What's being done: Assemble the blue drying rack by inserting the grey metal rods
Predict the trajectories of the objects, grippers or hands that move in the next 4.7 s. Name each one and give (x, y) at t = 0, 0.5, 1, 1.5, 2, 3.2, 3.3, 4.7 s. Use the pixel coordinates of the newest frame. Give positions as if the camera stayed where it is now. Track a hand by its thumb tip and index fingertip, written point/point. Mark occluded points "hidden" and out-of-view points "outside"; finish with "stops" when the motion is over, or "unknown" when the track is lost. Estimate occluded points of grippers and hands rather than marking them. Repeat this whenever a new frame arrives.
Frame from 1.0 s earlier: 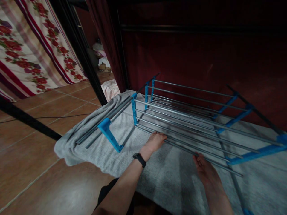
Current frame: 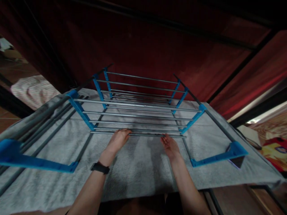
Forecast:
grey metal rod: (140, 135) (137, 135) (137, 135) (137, 135) (137, 135) (145, 137) (147, 137) (139, 135)
left hand: (128, 136)/(132, 134) (128, 136)/(131, 135) (128, 136)/(131, 135) (128, 137)/(131, 135) (128, 137)/(131, 135) (132, 139)/(136, 138) (132, 139)/(136, 138) (131, 137)/(134, 135)
right hand: (166, 134)/(167, 136) (172, 134)/(175, 135) (173, 133)/(175, 135) (173, 134)/(174, 134) (173, 135)/(174, 135) (166, 137)/(169, 136) (167, 137)/(170, 136) (166, 133)/(168, 135)

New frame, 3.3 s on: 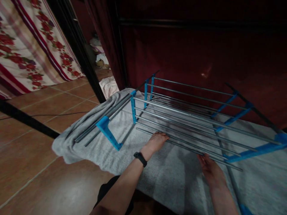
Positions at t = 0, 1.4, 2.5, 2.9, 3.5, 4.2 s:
grey metal rod: (179, 145) (172, 140) (169, 140) (169, 140) (170, 141) (180, 145)
left hand: (164, 141)/(168, 142) (164, 139)/(166, 138) (163, 139)/(165, 137) (165, 140)/(167, 138) (169, 143)/(172, 142) (170, 142)/(171, 142)
right hand: (204, 155)/(208, 155) (205, 149)/(206, 153) (224, 160)/(223, 159) (222, 158)/(223, 159) (207, 154)/(210, 156) (217, 162)/(219, 158)

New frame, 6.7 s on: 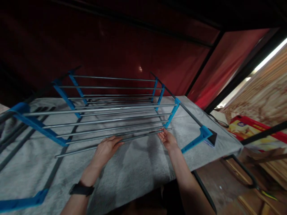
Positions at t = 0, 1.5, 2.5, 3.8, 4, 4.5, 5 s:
grey metal rod: (119, 141) (118, 167) (124, 169) (133, 170) (132, 168) (135, 164) (135, 165)
left hand: (122, 143)/(123, 139) (123, 169)/(123, 166) (125, 171)/(126, 168) (131, 174)/(129, 173) (131, 175)/(129, 172) (4, 214)/outside (33, 198)/(35, 196)
right hand: (163, 130)/(164, 129) (170, 153)/(170, 154) (187, 158)/(182, 154) unknown

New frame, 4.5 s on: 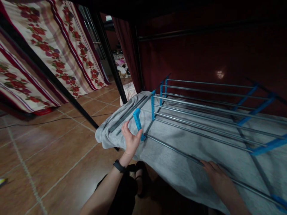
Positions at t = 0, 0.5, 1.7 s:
left hand: (142, 129)/(134, 124) (145, 131)/(144, 132) (142, 141)/(144, 138)

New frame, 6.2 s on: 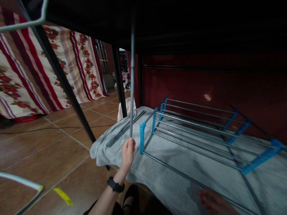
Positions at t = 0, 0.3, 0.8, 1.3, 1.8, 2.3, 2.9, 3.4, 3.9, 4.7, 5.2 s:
grey metal rod: (132, 81) (210, 124) (195, 171) (187, 172) (186, 171) (189, 168) (191, 165) (187, 160) (182, 156) (188, 158) (197, 160)
left hand: (131, 139)/(134, 146) (151, 155)/(146, 161) (153, 167)/(148, 170) (160, 166)/(159, 166) (177, 172)/(179, 170) (182, 169)/(183, 166) (178, 162)/(180, 161) (173, 157)/(177, 156) (171, 152)/(173, 152) (179, 156)/(180, 155) (173, 152)/(171, 151)
right hand: (203, 193)/(199, 197) (209, 189)/(202, 186) (236, 189)/(228, 175) (233, 180)/(234, 184) (230, 177)/(231, 181) (236, 182)/(236, 180) (237, 188)/(238, 183) (235, 181)/(234, 178) (245, 182)/(248, 182) (222, 170)/(226, 172) (233, 171)/(236, 174)

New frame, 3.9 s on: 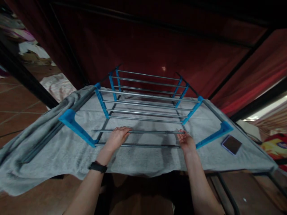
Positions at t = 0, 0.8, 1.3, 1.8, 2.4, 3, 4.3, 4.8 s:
grey metal rod: (141, 132) (146, 132) (153, 130) (158, 131) (160, 130) (158, 127) (145, 126) (140, 127)
left hand: (129, 134)/(132, 132) (137, 134)/(139, 132) (131, 133)/(130, 132) (132, 134)/(133, 132) (125, 132)/(124, 130) (127, 129)/(126, 127) (114, 119)/(117, 123) (107, 116)/(113, 119)
right hand: (184, 132)/(185, 132) (171, 131)/(173, 131) (177, 128)/(179, 130) (172, 129)/(173, 129) (171, 128)/(173, 129) (165, 127)/(167, 126) (173, 129)/(173, 129) (185, 137)/(186, 133)

